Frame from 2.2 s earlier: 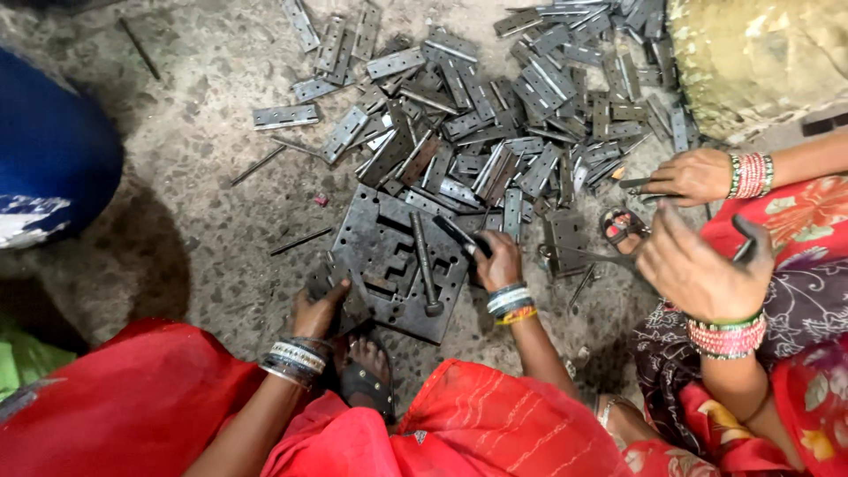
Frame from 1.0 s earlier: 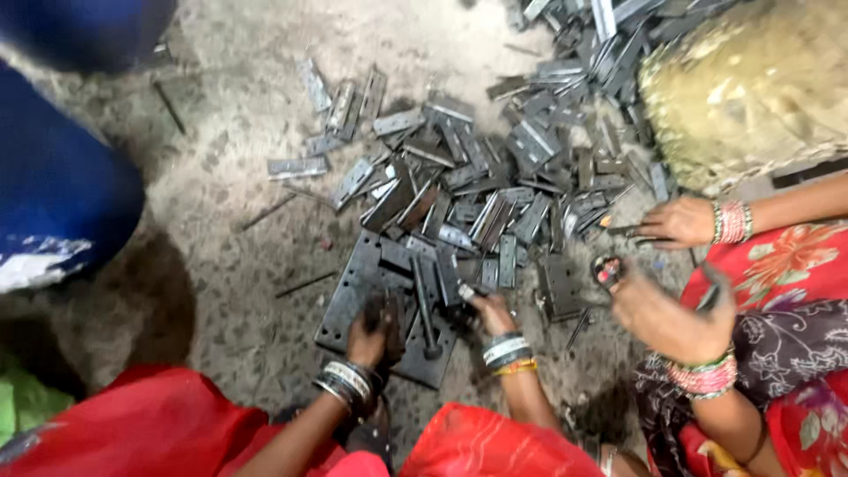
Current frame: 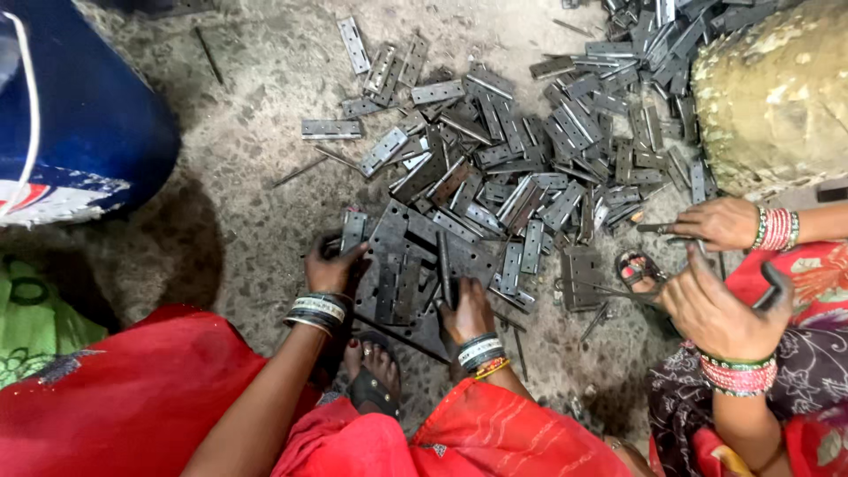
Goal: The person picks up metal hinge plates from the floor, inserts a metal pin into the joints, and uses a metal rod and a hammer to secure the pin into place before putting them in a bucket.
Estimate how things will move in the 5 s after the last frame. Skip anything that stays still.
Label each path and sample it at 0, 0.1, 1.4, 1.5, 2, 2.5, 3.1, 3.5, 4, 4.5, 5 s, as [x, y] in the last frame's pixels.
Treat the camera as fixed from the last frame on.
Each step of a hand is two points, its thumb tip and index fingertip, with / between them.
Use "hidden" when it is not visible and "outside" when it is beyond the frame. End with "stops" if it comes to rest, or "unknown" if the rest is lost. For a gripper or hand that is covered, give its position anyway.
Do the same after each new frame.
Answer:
thick metal rod (long bolt): [445, 269] [447, 267] [353, 183] [363, 147] [363, 156] [363, 162] [360, 228] [387, 173] [402, 177] [387, 168] [405, 176]
steel hinge with pin: [352, 235] [346, 235] [356, 246] [356, 240] [364, 239] [362, 240] [359, 248] [368, 242] [368, 244] [364, 243] [372, 237]
left hand: [364, 247]/[350, 237] [352, 246]/[340, 234] [346, 258]/[344, 251] [347, 259]/[344, 249] [354, 259]/[353, 243] [353, 256]/[352, 247] [351, 262]/[352, 258] [353, 264]/[357, 247] [353, 262]/[351, 243] [354, 259]/[352, 240] [367, 262]/[354, 240]
right hand: [443, 302]/[463, 280] [447, 298]/[460, 284] [389, 229]/[389, 197] [387, 222]/[390, 183] [383, 222]/[391, 193] [389, 220]/[395, 197] [389, 231]/[393, 203] [398, 223]/[419, 190] [398, 215]/[410, 197] [391, 218]/[406, 202] [408, 222]/[417, 204]

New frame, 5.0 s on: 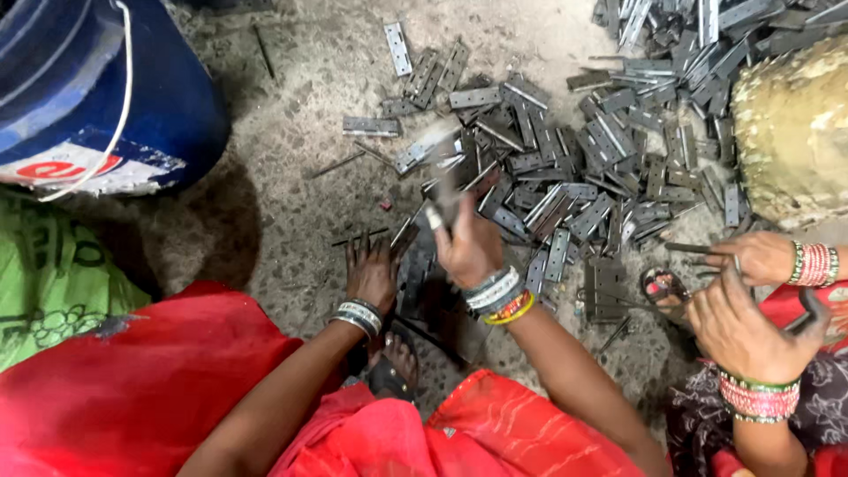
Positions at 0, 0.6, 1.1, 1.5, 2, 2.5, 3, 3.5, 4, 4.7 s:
thick metal rod (long bolt): [444, 179] [408, 236] [406, 233] [414, 245] [412, 236] [407, 232] [407, 214] [430, 191] [449, 249] [435, 251]
steel hinge with pin: [403, 236] [396, 253] [398, 252] [397, 257] [398, 255] [398, 248] [406, 241] [407, 242] [404, 240] [386, 239]
left hand: [396, 260]/[385, 237] [402, 267]/[385, 239] [407, 267]/[387, 241] [410, 273]/[383, 240] [412, 272]/[384, 238] [414, 275]/[385, 243] [416, 272]/[383, 238] [419, 278]/[384, 240] [402, 266]/[386, 246] [395, 260]/[375, 242]
right hand: [443, 223]/[453, 206] [435, 255]/[445, 238] [439, 258]/[444, 248] [444, 256]/[449, 239] [439, 254]/[447, 240] [440, 254]/[446, 244] [440, 256]/[452, 240] [444, 246]/[458, 230] [460, 280]/[473, 269] [749, 303]/[670, 285]

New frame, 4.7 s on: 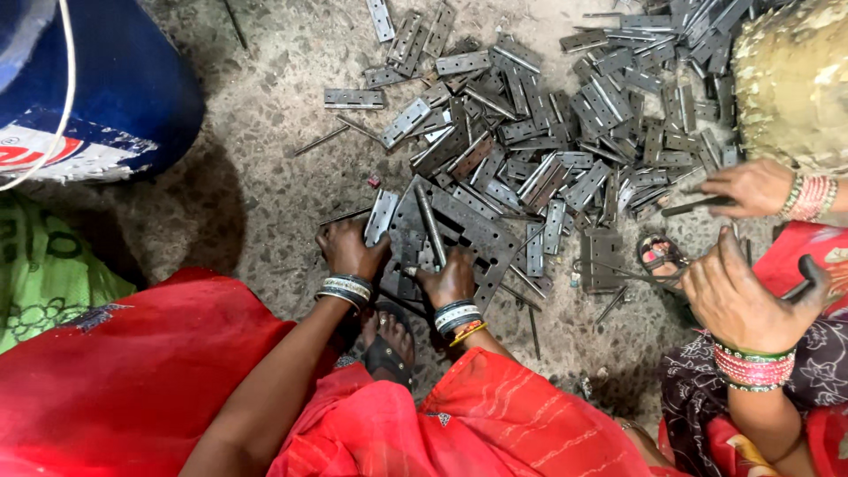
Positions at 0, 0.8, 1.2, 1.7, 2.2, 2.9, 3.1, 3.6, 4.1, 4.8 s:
thick metal rod (long bolt): [431, 228] [509, 230] [465, 228] [487, 223] [497, 235] [434, 237] [505, 237] [503, 258] [462, 277] [460, 225]
steel hinge with pin: [380, 217] [426, 232] [424, 228] [427, 229] [428, 231] [425, 228] [426, 229] [427, 231] stops
left hand: [391, 239]/[370, 221] [409, 247]/[409, 225] stops
right hand: [753, 272]/[672, 256] [833, 288]/[739, 267] [833, 289]/[736, 265] [835, 285]/[737, 261] [831, 283]/[738, 263] [832, 279]/[737, 258] [832, 279]/[736, 257] [831, 281]/[732, 261] [807, 266]/[747, 252] [771, 324]/[722, 294]

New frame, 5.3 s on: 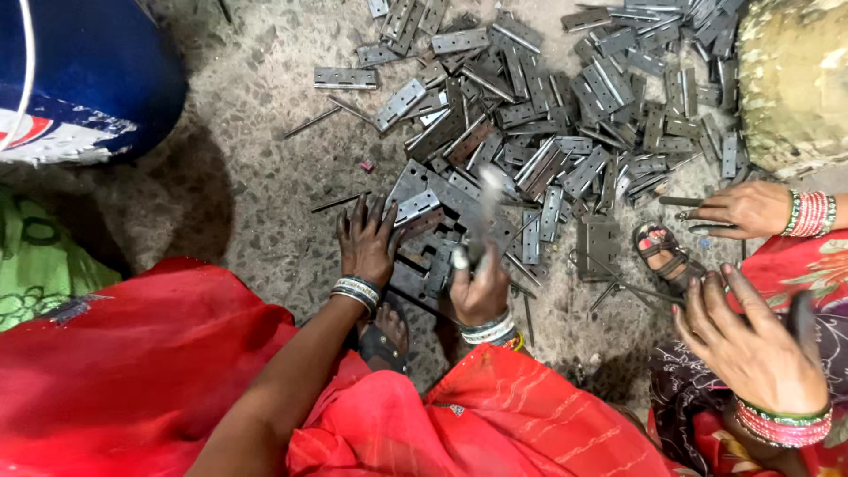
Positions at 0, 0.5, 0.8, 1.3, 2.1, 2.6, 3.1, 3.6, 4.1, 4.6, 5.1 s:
thick metal rod (long bolt): [485, 216] [508, 237] [447, 220] [458, 238] [457, 243] [454, 244] [427, 154] [414, 149] [386, 163] [388, 180] [453, 204]
steel hinge with pin: [417, 212] [417, 211] [414, 212] [413, 215] [411, 205] [381, 199] [382, 198] [383, 196] [377, 193] [371, 191] [371, 188]
left hand: [400, 234]/[393, 204] [400, 234]/[392, 204] [400, 233]/[390, 205] [385, 215]/[354, 181] [396, 238]/[412, 212] [381, 223]/[369, 197] [385, 224]/[367, 197] [393, 230]/[366, 203] [390, 230]/[366, 201] [390, 229]/[368, 204] [368, 212]/[365, 209]
right hand: [762, 309]/[718, 271] [716, 329]/[694, 293] [813, 291]/[730, 286] [797, 289]/[743, 276] [722, 320]/[714, 292] [706, 335]/[706, 301] [432, 219]/[444, 210] [419, 205]/[433, 192] [419, 211]/[431, 186] [425, 212]/[432, 199] [463, 242]/[478, 241]

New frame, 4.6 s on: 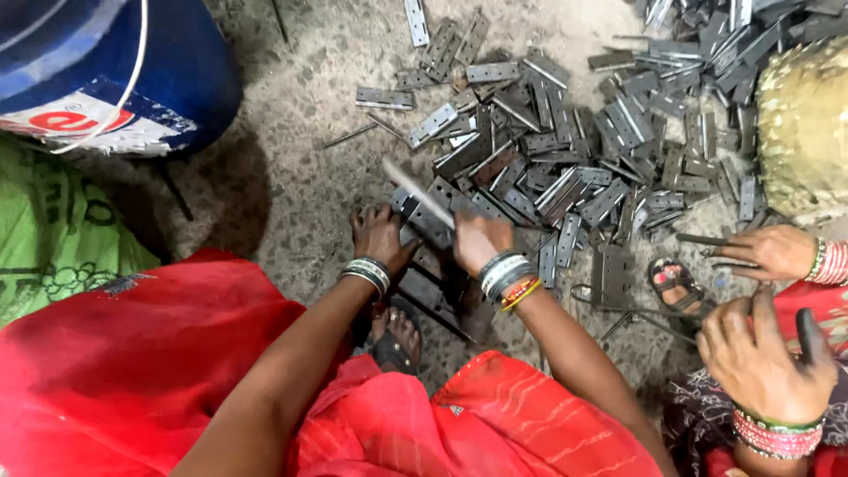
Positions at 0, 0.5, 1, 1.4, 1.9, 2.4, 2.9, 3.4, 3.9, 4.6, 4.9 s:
thick metal rod (long bolt): [421, 196] [479, 224] [503, 215] [461, 234] [516, 254] [468, 272] [448, 278] [462, 275] [461, 275] [447, 277] [467, 281]
steel hinge with pin: [403, 205] [402, 203] [416, 223] [421, 221] [427, 225] [423, 232] [421, 230] stops
left hand: [418, 242]/[398, 217] [397, 225]/[394, 222] [419, 244]/[394, 211] [423, 249]/[383, 209] [422, 247]/[411, 215] [408, 239]/[399, 226] [407, 239]/[394, 227] [406, 237]/[390, 227] [401, 238]/[384, 225] [404, 239]/[394, 233] [404, 239]/[395, 236]
right hand: [453, 228]/[462, 217] [485, 261]/[500, 262] [495, 261]/[506, 263] [473, 271]/[487, 264] [511, 283]/[525, 288] [486, 305]/[491, 299] [462, 316]/[474, 303] [467, 316]/[479, 301] [704, 307]/[660, 300] [709, 380]/[707, 350] [793, 338]/[765, 345]

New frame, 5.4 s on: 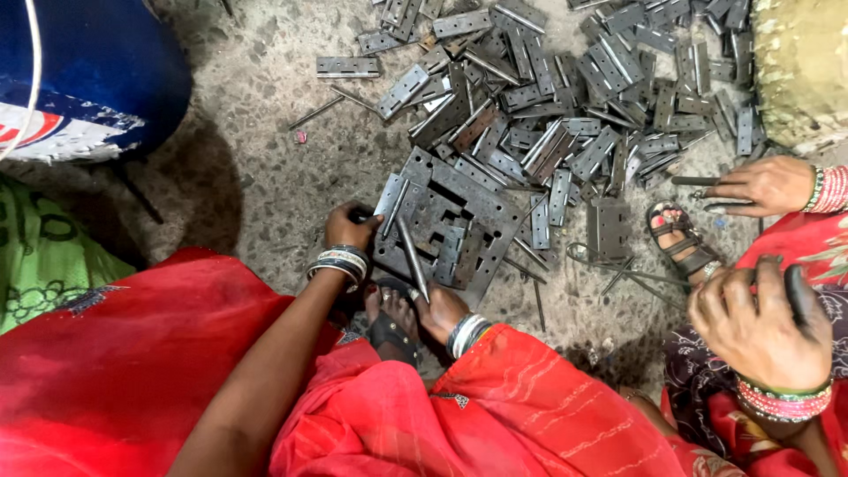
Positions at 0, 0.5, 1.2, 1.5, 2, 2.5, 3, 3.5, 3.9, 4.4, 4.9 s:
thick metal rod (long bolt): [412, 258] [440, 242] [505, 189] [512, 196] [495, 180] [536, 169] [440, 226] [409, 228] [408, 225] [415, 224] [448, 224]
steel hinge with pin: [391, 205] [392, 208] [440, 211] [451, 223] [445, 224] [396, 207] [390, 199] [384, 197] [385, 196] [386, 203] [392, 199]
left hand: [381, 219]/[371, 215] [386, 210]/[373, 203] [430, 228]/[432, 206] [438, 238]/[446, 214] [420, 225]/[420, 196] [390, 216]/[385, 209] [384, 214]/[377, 209] stops
right hand: [800, 264]/[808, 258] [709, 294]/[691, 271] [745, 274]/[750, 248] [765, 268]/[757, 244] [768, 274]/[767, 250] [783, 257]/[776, 242] [808, 249]/[793, 243] [792, 262]/[780, 248] [792, 272]/[770, 252] [775, 272]/[776, 251] [807, 261]/[792, 250]

